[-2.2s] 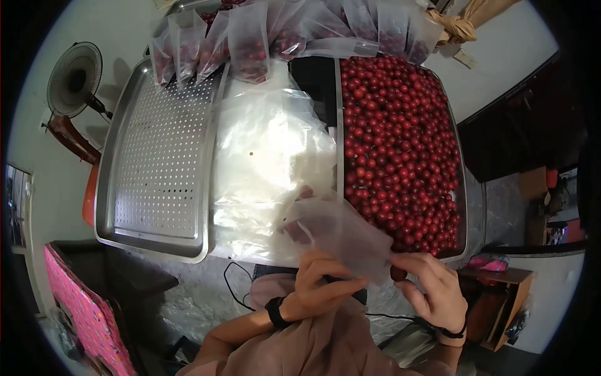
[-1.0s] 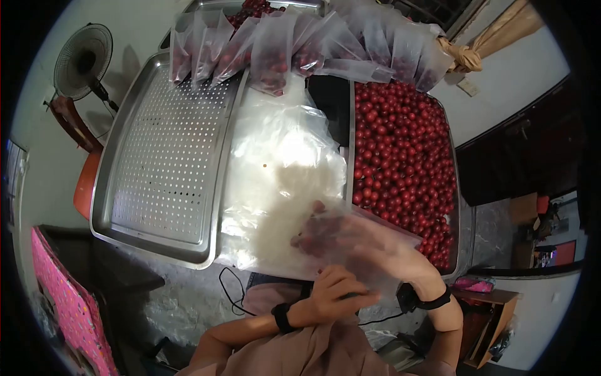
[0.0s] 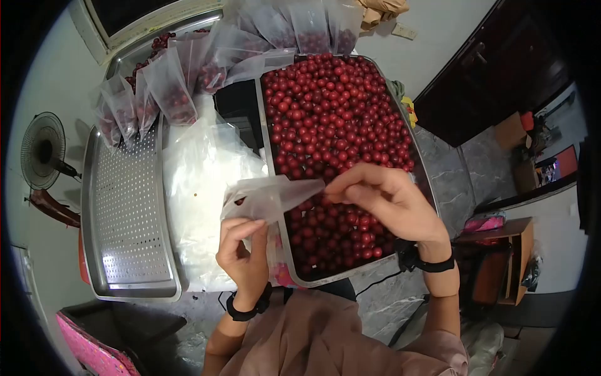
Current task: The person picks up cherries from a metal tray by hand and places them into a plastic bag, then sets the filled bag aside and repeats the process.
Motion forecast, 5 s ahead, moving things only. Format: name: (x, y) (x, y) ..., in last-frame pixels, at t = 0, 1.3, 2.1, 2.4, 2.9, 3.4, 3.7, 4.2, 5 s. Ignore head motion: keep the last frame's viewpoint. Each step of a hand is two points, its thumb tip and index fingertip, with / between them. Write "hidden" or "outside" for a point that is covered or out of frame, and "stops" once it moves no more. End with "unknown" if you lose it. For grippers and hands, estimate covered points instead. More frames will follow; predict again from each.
translucent plastic bag: (263, 205) (255, 197) (255, 197) (256, 196) (256, 197) (260, 198) (263, 201) (275, 210) (283, 218)
left hand: (262, 225)/(259, 225) (255, 223)/(249, 220) (254, 224)/(247, 223) (255, 225)/(248, 223) (252, 225)/(247, 226) (260, 230)/(253, 228) (271, 236)/(265, 234) (287, 244)/(286, 243) (302, 258)/(307, 257)
right hand: (349, 193)/(329, 188) (345, 191)/(335, 173) (370, 182)/(361, 174) (347, 188)/(340, 170) (357, 200)/(356, 182) (349, 184)/(345, 173) (345, 188)/(345, 175) (347, 216)/(350, 192) (291, 219)/(268, 213)

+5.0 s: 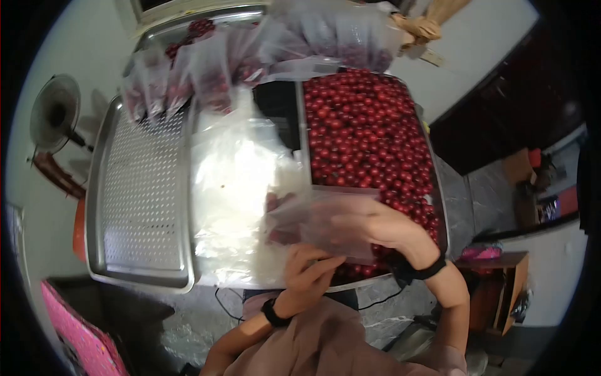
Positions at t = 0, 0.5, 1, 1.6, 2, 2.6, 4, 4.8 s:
left hand: (333, 262)/(342, 261) (327, 257)/(336, 258) (321, 254)/(327, 253) (323, 253)/(326, 252) (322, 254)/(325, 255) (325, 257)/(334, 252) (318, 258)/(326, 256) (308, 252)/(309, 253)
right hand: (337, 223)/(313, 214) (342, 234)/(323, 230) (398, 188)/(396, 171) (401, 202)/(407, 194) (384, 190)/(391, 181) (401, 218)/(398, 199) (397, 216)/(383, 212) (381, 184)/(377, 176)

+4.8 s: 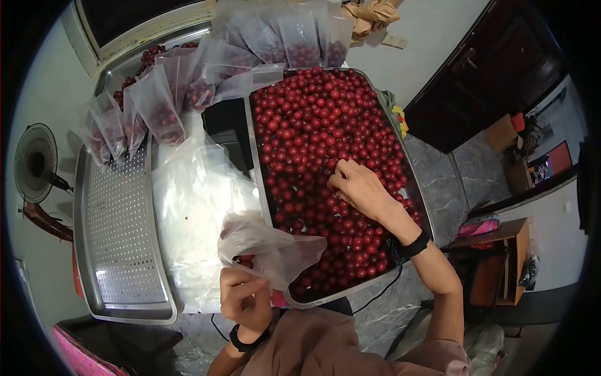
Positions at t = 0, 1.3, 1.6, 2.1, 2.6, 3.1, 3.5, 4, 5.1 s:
translucent plastic bag: (268, 252) (259, 264) (256, 263) (269, 266) (270, 260) (281, 262) (279, 263) stops
left hand: (264, 278)/(262, 281) (252, 292)/(248, 298) (261, 295)/(258, 300) (279, 298)/(283, 303) (277, 292)/(278, 295) (272, 286)/(273, 290) (268, 290)/(268, 290) (266, 291)/(270, 289) (277, 288)/(277, 288)
right hand: (343, 190)/(336, 183) (328, 271)/(310, 244) (301, 293)/(273, 272) (264, 275)/(249, 266) (267, 269)/(257, 264) (354, 250)/(336, 243) (340, 177)/(333, 158) (356, 203)/(354, 187) (362, 280)/(344, 257)

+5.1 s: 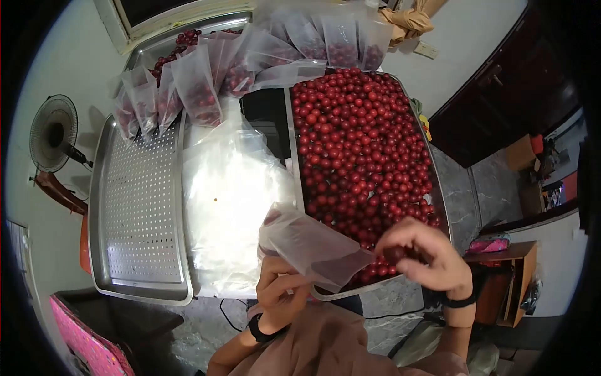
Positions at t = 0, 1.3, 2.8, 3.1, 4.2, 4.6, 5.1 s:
translucent plastic bag: (311, 246) (312, 249) (309, 252) (307, 252) (279, 213) (254, 192) (254, 197)
red cherry: hidden hidden (361, 271) (333, 263) hidden hidden hidden
left hand: (308, 276)/(310, 275) (318, 283)/(324, 284) (319, 284)/(325, 284) (321, 286)/(326, 285) (241, 235)/(241, 226) (217, 219)/(213, 209) (243, 232)/(238, 222)
right hand: (397, 271)/(384, 246) (368, 271)/(348, 269) (369, 281)/(354, 260) (345, 272)/(327, 253) (302, 196)/(284, 193) (301, 181)/(299, 180) (325, 177)/(315, 164)

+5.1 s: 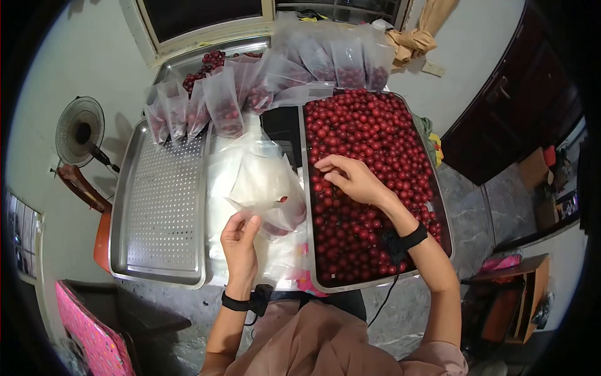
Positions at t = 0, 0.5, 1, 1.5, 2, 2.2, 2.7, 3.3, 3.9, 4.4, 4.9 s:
translucent plastic bag: (268, 191) (269, 185) (261, 180) (259, 176) (274, 181) (286, 190) (280, 198) (277, 194) (271, 200) (277, 201) (272, 197)
red cherry: hidden hidden hidden hidden hidden (362, 178) (278, 212) hidden hidden hidden hidden
left hand: (256, 219)/(253, 211) (252, 212)/(249, 204) (244, 209)/(240, 201) (237, 202)/(233, 195) (249, 207)/(248, 201) (259, 212)/(261, 208) (260, 224)/(262, 217) (259, 227)/(258, 220) (256, 227)/(255, 226) (249, 218)/(250, 218) (246, 216)/(252, 215)
right hand: (328, 178)/(320, 168) (335, 213)/(331, 191) (346, 235)/(344, 224) (377, 191)/(373, 184) (364, 191)/(365, 179) (366, 187)/(367, 172) (288, 225)/(275, 203) (273, 214)/(275, 207) (279, 219)/(286, 215) (348, 177)/(341, 171) (360, 188)/(347, 177)

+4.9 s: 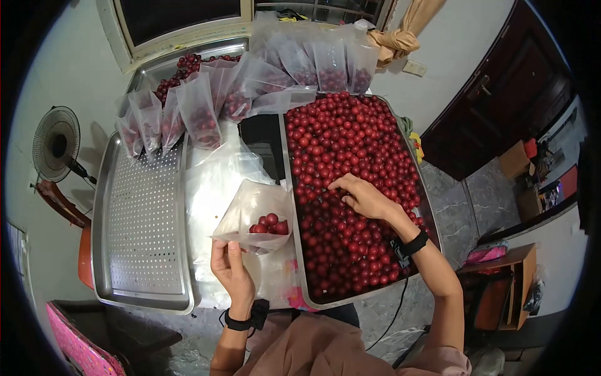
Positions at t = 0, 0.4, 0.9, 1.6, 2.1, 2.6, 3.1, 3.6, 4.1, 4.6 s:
translucent plastic bag: (257, 218) (260, 217) (263, 218) (268, 233) (262, 253) (264, 255) (259, 248) (268, 243) stops
left hand: (232, 241)/(237, 238) (233, 241)/(236, 238) (234, 244)/(238, 238) (246, 256)/(243, 255) (246, 267)/(240, 268) (247, 267)/(243, 267) (245, 261)/(238, 260) (238, 259)/(231, 249) stops
right hand: (347, 199)/(333, 189) (346, 206)/(337, 196) (350, 206)/(342, 188) (289, 244)/(266, 229) (291, 266)/(281, 257) (284, 271)/(278, 263) (297, 270)/(264, 255) (327, 186)/(317, 167) (347, 209)/(340, 199) (349, 179)/(342, 173)

